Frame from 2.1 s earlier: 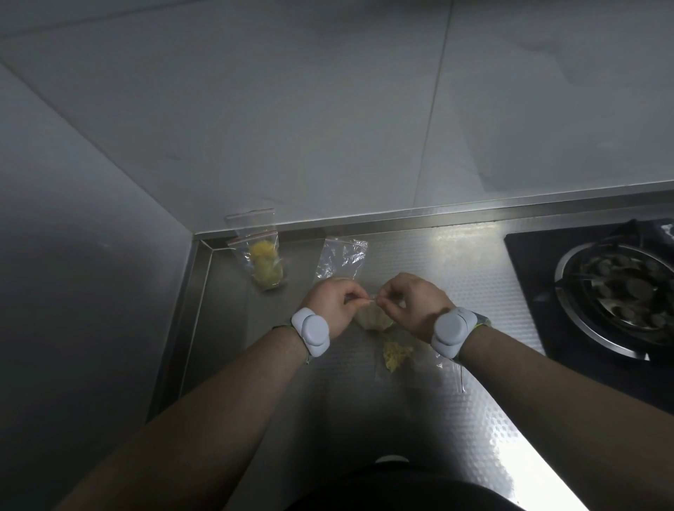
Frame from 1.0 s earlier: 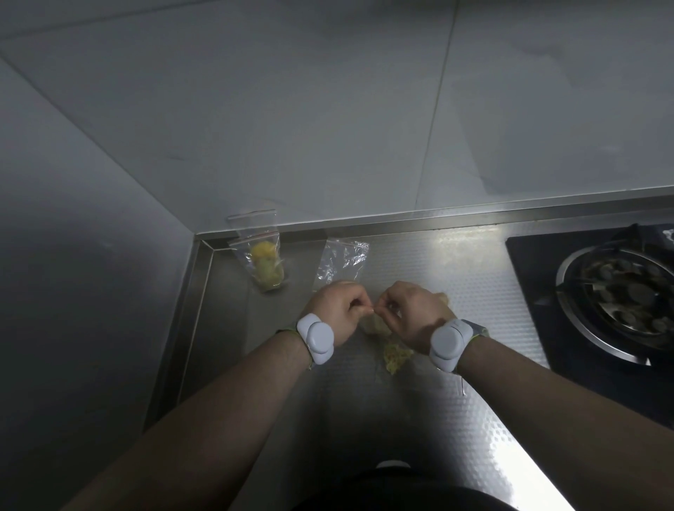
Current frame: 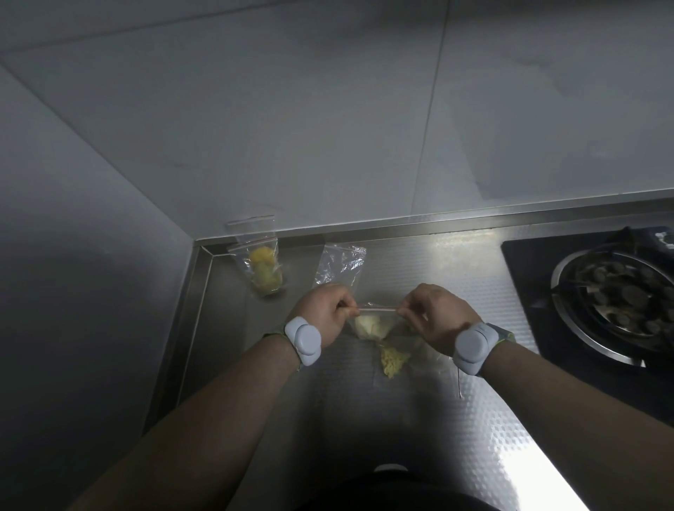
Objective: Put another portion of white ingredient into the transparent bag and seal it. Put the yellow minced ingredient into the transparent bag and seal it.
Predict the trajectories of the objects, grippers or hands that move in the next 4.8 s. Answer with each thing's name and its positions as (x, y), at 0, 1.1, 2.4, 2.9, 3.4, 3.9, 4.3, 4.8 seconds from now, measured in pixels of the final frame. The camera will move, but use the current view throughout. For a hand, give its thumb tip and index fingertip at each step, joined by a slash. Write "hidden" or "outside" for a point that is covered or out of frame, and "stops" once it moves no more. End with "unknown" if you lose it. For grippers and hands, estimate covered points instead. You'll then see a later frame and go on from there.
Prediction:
zip bag of white pieces: (373, 323) (371, 322) (354, 324) (287, 297) (275, 291) (277, 293) (273, 293) (268, 294)
left hand: (355, 311)/(353, 314) (360, 307)/(357, 306) (346, 309)/(347, 311) (273, 271)/(280, 268) (268, 261)/(275, 262) (264, 258)/(268, 249) (302, 279)/(306, 272) (388, 344)/(393, 334)
right hand: (399, 309)/(406, 311) (395, 306)/(401, 308) (355, 308)/(359, 306) (350, 291)/(343, 289) (336, 291)/(332, 290) (354, 301)/(345, 299) (390, 319)/(379, 317) (457, 371)/(447, 364)

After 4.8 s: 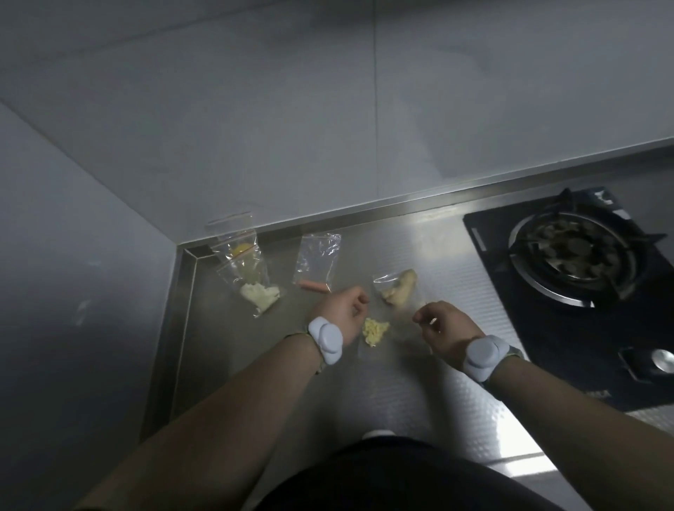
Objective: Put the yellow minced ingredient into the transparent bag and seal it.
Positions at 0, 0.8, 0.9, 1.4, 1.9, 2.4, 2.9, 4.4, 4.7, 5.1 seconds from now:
zip bag of yellow mince: (394, 335) (377, 327) (373, 319) (353, 318) (318, 313) (299, 322) (296, 325) (296, 331) (293, 334) (294, 337)
left hand: (362, 312)/(367, 302) (361, 320)/(369, 300) (357, 315)/(357, 281) (327, 315)/(327, 308) (285, 311)/(287, 305) (268, 320)/(266, 317) (270, 323)/(267, 321) (282, 326)/(278, 321) stops
right hand: (426, 326)/(417, 322) (392, 319)/(397, 319) (383, 316)/(386, 314) (360, 314)/(359, 309) (327, 307)/(328, 303) (306, 309)/(310, 307) (313, 308)/(314, 307) (300, 318)/(301, 319) (291, 322)/(291, 319) (293, 320)/(292, 319)

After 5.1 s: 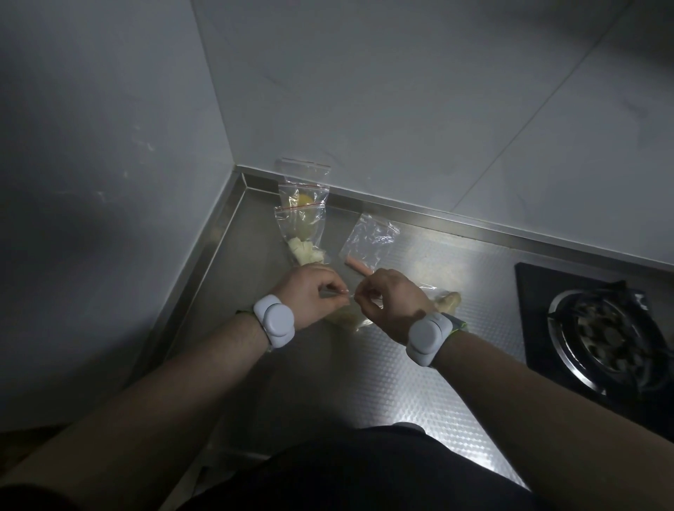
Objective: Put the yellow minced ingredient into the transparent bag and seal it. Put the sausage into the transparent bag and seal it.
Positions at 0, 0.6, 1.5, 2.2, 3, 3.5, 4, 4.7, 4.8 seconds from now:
zip bag of yellow mince: (349, 314) (346, 314) (325, 287) (315, 268) (309, 251) stops
left hand: (348, 297)/(344, 293) (342, 295)/(340, 293) (312, 273)/(306, 275) (288, 240)/(291, 239) (294, 224)/(292, 211) (327, 222)/(330, 207) (365, 255)/(369, 237) (363, 253)/(372, 234) (357, 243)/(362, 213)
right hand: (360, 298)/(358, 297) (350, 295)/(349, 294) (350, 276)/(351, 276) (340, 242)/(344, 244) (332, 219)/(332, 222) (376, 233)/(371, 231) (386, 251)/(386, 243) (393, 252)/(384, 242) (397, 255)/(388, 247)

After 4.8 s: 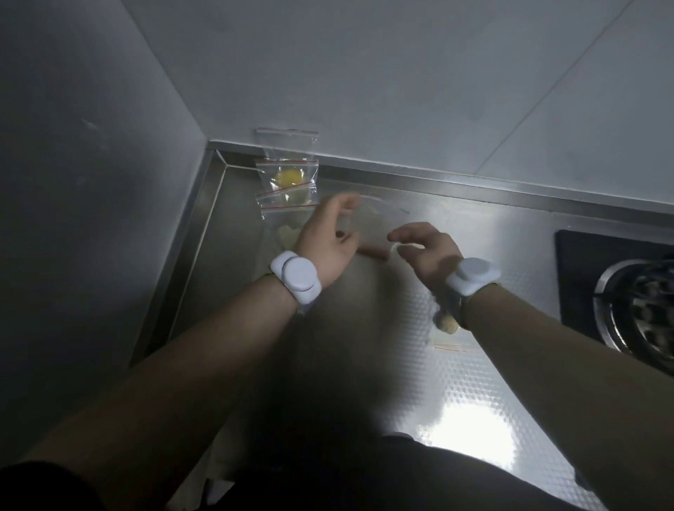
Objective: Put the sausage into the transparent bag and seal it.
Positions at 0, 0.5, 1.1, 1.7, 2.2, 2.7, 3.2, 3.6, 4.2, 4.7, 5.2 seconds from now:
zip bag with sausage: (376, 228) (366, 326) (332, 405) (329, 430) (330, 439) (329, 437) (329, 439) (328, 443) (327, 448) stops
left hand: (352, 233)/(356, 196) (355, 274)/(350, 264) (345, 300)/(342, 297) (341, 313)/(338, 311) (338, 313)/(336, 310) (336, 308)/(332, 308) (343, 311)/(338, 309) (347, 317)/(342, 311) (350, 319)/(347, 314) (357, 321)/(350, 323) (355, 321)/(352, 324)
right hand: (403, 243)/(392, 233) (410, 303)/(395, 295) (389, 316)/(386, 306) (382, 323)/(382, 316) (391, 328)/(391, 326) (385, 324)/(387, 321) (384, 321)/(384, 321) (379, 322)/(379, 323) (373, 324)/(372, 326) (366, 324)/(367, 325) (361, 324)/(362, 321)

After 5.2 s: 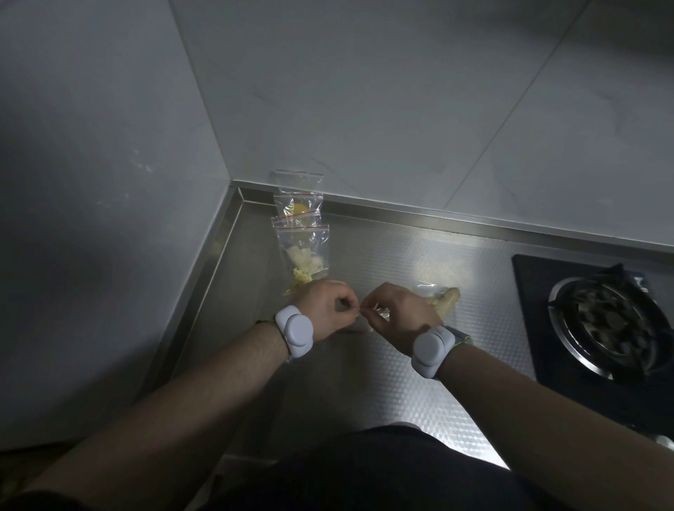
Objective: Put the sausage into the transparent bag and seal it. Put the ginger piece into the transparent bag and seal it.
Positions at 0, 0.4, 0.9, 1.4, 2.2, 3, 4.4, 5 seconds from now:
zip bag with sausage: (360, 322) (359, 321) (362, 318) (356, 310) (335, 291) (308, 274) stops
left hand: (358, 310)/(355, 312) (360, 305)/(355, 306) (344, 302)/(342, 303) (336, 294)/(331, 296) (321, 277)/(322, 274) (291, 256)/(293, 254) (384, 292)/(388, 287) (413, 332)/(418, 330)
right hand: (363, 312)/(364, 310) (367, 304)/(367, 304) (381, 304)/(383, 308) (384, 300)/(385, 303) (365, 277)/(366, 281) (348, 259)/(342, 251) (425, 312)/(413, 301) (471, 340)/(458, 324)

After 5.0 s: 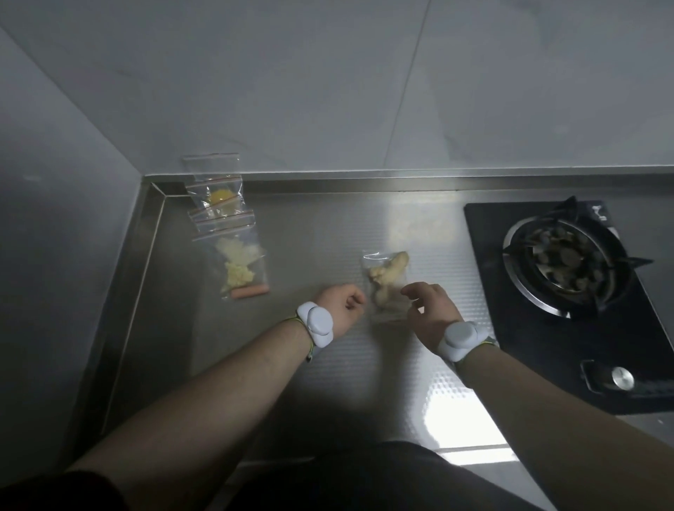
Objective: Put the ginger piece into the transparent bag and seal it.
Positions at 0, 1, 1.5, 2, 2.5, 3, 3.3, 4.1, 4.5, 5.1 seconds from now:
zip bag with ginger piece: (388, 282) (391, 276) (351, 298) (332, 312) (326, 320) (327, 321) (322, 319) stops
left hand: (358, 308)/(364, 305) (368, 300)/(373, 291) (333, 285)/(330, 281) (309, 300)/(307, 297) (304, 309)/(301, 303) (299, 311)/(298, 306) (295, 309)/(295, 306) (304, 309)/(302, 307) (313, 309)/(313, 306) (312, 309)/(312, 304)
right hand: (416, 307)/(402, 291) (414, 292)/(405, 283) (374, 291)/(377, 288) (353, 303)/(356, 301) (348, 312)/(349, 310) (349, 310)/(348, 312) (336, 312)/(337, 310) (331, 310)/(330, 309) (331, 309)/(332, 309) (323, 308)/(324, 306)

